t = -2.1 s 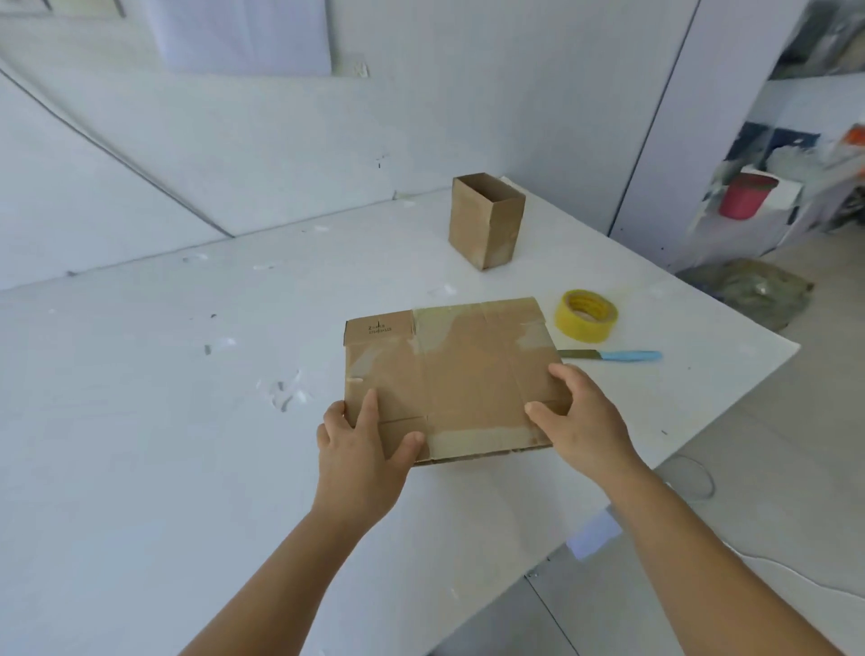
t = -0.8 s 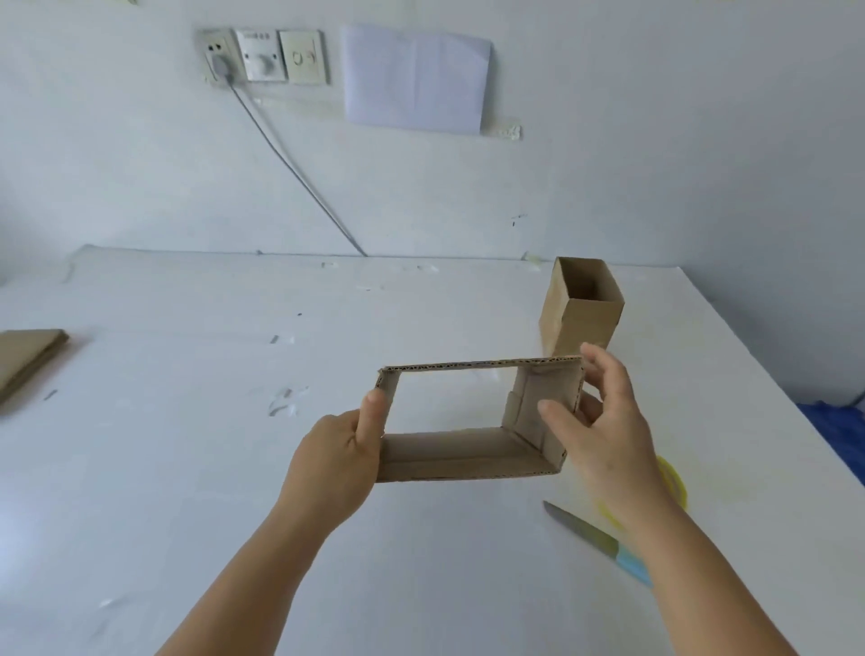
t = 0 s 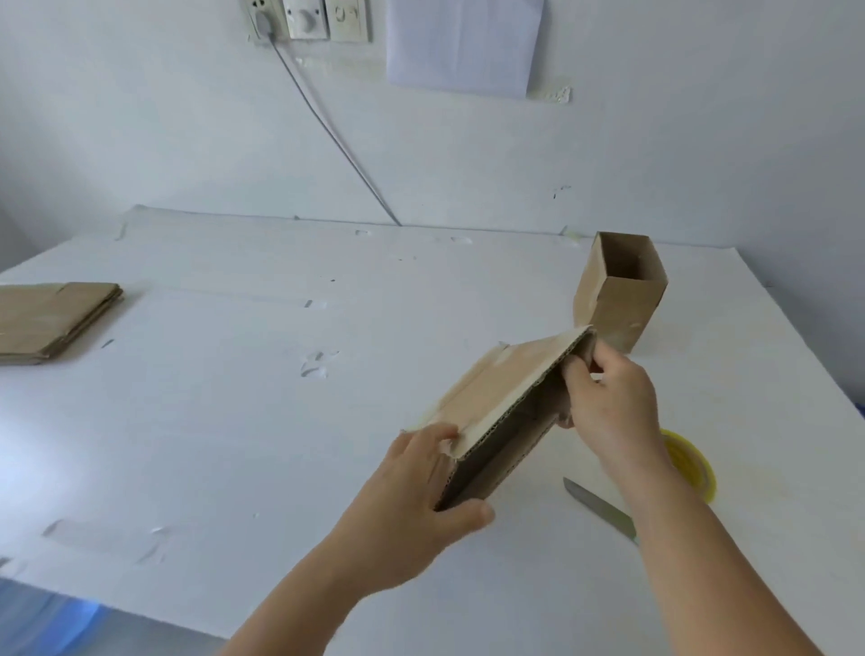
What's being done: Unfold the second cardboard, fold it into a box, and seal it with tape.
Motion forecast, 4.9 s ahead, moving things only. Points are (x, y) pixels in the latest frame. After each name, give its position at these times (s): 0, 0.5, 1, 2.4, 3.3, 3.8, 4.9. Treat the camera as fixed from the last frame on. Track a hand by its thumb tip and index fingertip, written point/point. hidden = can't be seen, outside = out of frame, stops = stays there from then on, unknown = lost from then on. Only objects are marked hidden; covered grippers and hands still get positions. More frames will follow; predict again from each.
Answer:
brown cardboard box with printed mark: (503, 413) (453, 403) (468, 429) (471, 440) (460, 434) (455, 433) (465, 450)
yellow tape roll: (680, 469) (680, 469) (680, 469) (680, 469) (663, 470) (664, 468) (551, 346)
left hand: (493, 510)/(465, 419) (373, 337)/(355, 355) (401, 324)/(390, 344) (421, 394)/(392, 323) (521, 417)/(529, 369) (524, 419)/(530, 373) (477, 395)/(478, 326)
right hand: (573, 355)/(559, 366) (535, 372)/(556, 395) (551, 360)/(552, 363) (545, 392)/(582, 348) (641, 464)/(657, 421) (632, 478)/(621, 424) (509, 356)/(532, 325)

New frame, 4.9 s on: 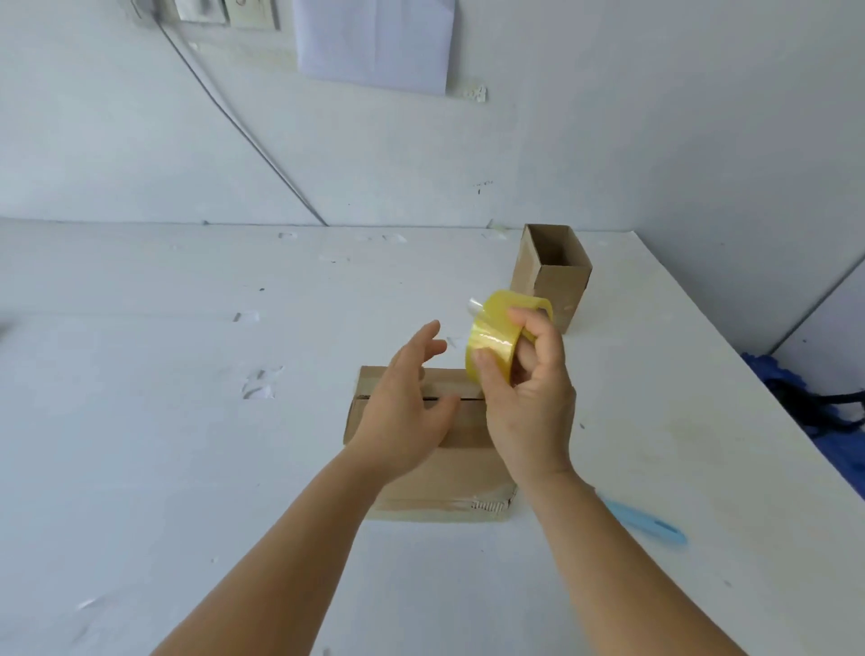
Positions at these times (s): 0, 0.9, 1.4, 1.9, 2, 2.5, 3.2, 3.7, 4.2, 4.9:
yellow tape roll: (510, 335) (453, 351) (436, 358) (413, 359) (419, 360) (411, 362) (409, 370) (417, 364) (497, 361) (578, 412)
left hand: (447, 392)/(441, 323) (377, 361)/(379, 377) (339, 364)/(341, 384) (312, 387)/(305, 407) (323, 389)/(317, 410) (348, 408)/(341, 442) (378, 445)/(352, 414) (429, 457)/(382, 334) (420, 467)/(390, 341) (415, 471)/(393, 340)
right hand: (478, 349)/(500, 318) (469, 365)/(506, 314) (477, 361)/(484, 326) (451, 358)/(460, 323) (457, 358)/(468, 318) (452, 364)/(460, 320) (449, 361)/(454, 326) (443, 367)/(451, 343) (525, 310)/(506, 305) (538, 360)/(539, 370)

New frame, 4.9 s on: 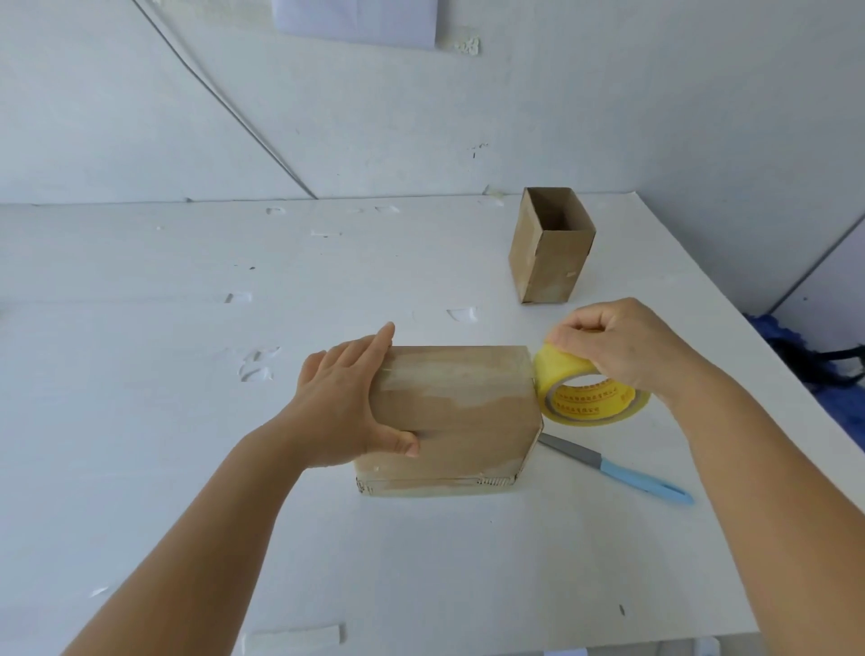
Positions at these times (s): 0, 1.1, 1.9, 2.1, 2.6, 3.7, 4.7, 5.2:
brown cardboard box with printed mark: (446, 419) (428, 418) (431, 421) (432, 423) (437, 422) (438, 433) stops
yellow tape roll: (591, 383) (625, 395) (650, 417) (654, 417) (640, 404) (599, 401) stops
knife with blue handle: (611, 468) (611, 468) (611, 468) (611, 468) (611, 468) (633, 493) (645, 436) (630, 479)
left hand: (423, 449)/(394, 316) (561, 442)/(540, 329) (577, 431)/(539, 342) (558, 385)/(539, 355) (547, 390)/(583, 353) (537, 370)/(570, 329) (534, 377)/(573, 322) (535, 374)/(570, 319)
right hand: (546, 330)/(547, 341) (580, 344)/(558, 361) (585, 374)/(593, 399) (598, 365)/(612, 400) (593, 359)/(598, 388) (619, 472)/(614, 482) (610, 401)/(568, 374) (612, 460)/(587, 449)

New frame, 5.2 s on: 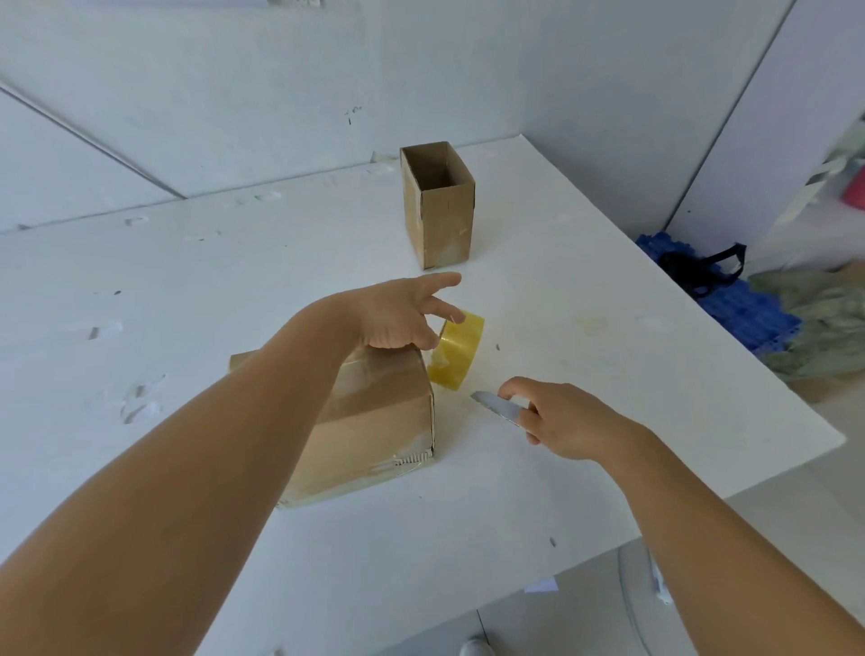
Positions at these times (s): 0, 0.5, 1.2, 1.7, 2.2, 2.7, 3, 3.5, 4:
brown cardboard box with printed mark: (345, 422) (348, 421) (342, 415) (343, 415) (332, 412) (330, 416) (332, 415) (323, 417) (322, 422)
yellow tape roll: (457, 350) (467, 350) (529, 318) (553, 342) stops
knife with blue handle: (541, 421) (562, 396) stops
left hand: (428, 344)/(456, 278) (431, 346)/(462, 278) (441, 348)/(459, 262) (445, 353)/(465, 268) (438, 340)/(394, 316) (385, 370)/(370, 336) (381, 374)/(368, 340) (380, 376)/(367, 327) (252, 422)/(212, 381)
right hand: (521, 407)/(498, 402) (447, 370)/(474, 311) (531, 297)/(525, 299) (513, 349)/(507, 352) (501, 339)/(507, 322) (436, 346)/(441, 372) (427, 355)/(414, 391) (403, 366)/(406, 325) (416, 378)/(413, 355)

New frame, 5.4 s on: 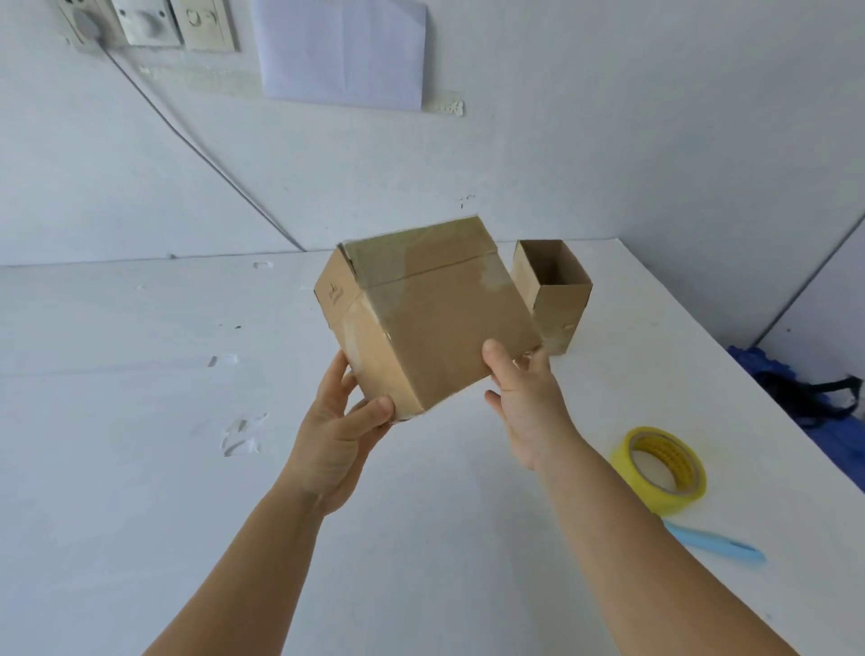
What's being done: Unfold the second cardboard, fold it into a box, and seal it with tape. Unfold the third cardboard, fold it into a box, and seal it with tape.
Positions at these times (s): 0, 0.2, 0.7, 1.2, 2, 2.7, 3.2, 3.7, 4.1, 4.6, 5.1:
brown cardboard box with printed mark: (430, 314) (410, 331) (481, 331) (490, 299) stops
left hand: (395, 408)/(372, 341) (410, 403)/(374, 354) (445, 375)/(451, 352) (463, 337)/(467, 325) (418, 440)/(408, 409) outside outside outside outside outside outside
right hand: (485, 341)/(509, 325) (459, 360)/(476, 336) (508, 384)/(504, 362) (504, 357)/(525, 330) (440, 441)/(442, 406) outside/(10, 577) outside outside outside outside outside

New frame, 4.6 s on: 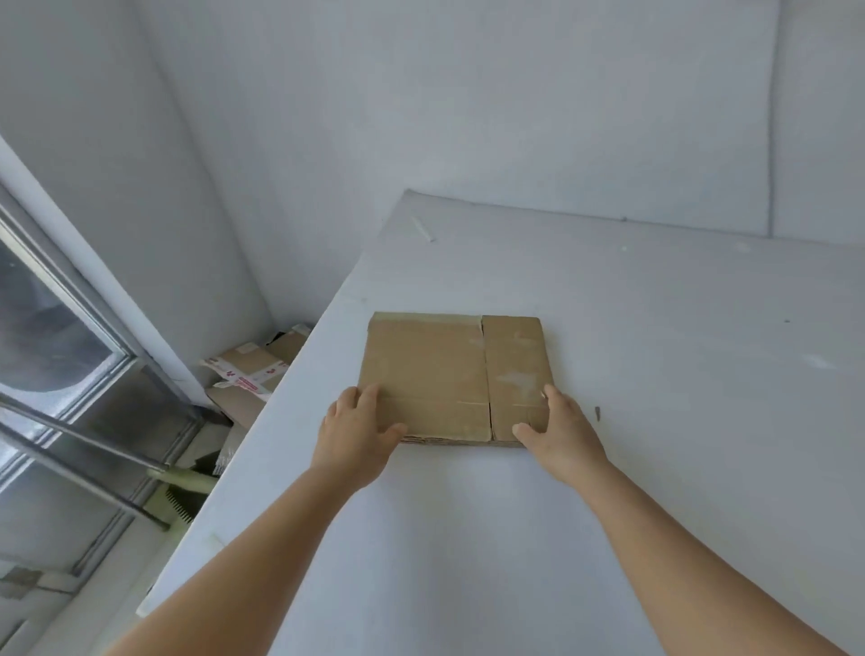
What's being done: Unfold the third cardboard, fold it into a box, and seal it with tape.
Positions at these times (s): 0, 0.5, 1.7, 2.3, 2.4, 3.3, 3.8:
plain brown cardboard box: (456, 377) (513, 361) outside outside outside outside outside
left hand: (401, 418)/(379, 381) (451, 411)/(431, 358) outside outside outside outside outside
right hand: (515, 421)/(549, 380) (583, 429)/(628, 386) outside outside outside outside outside

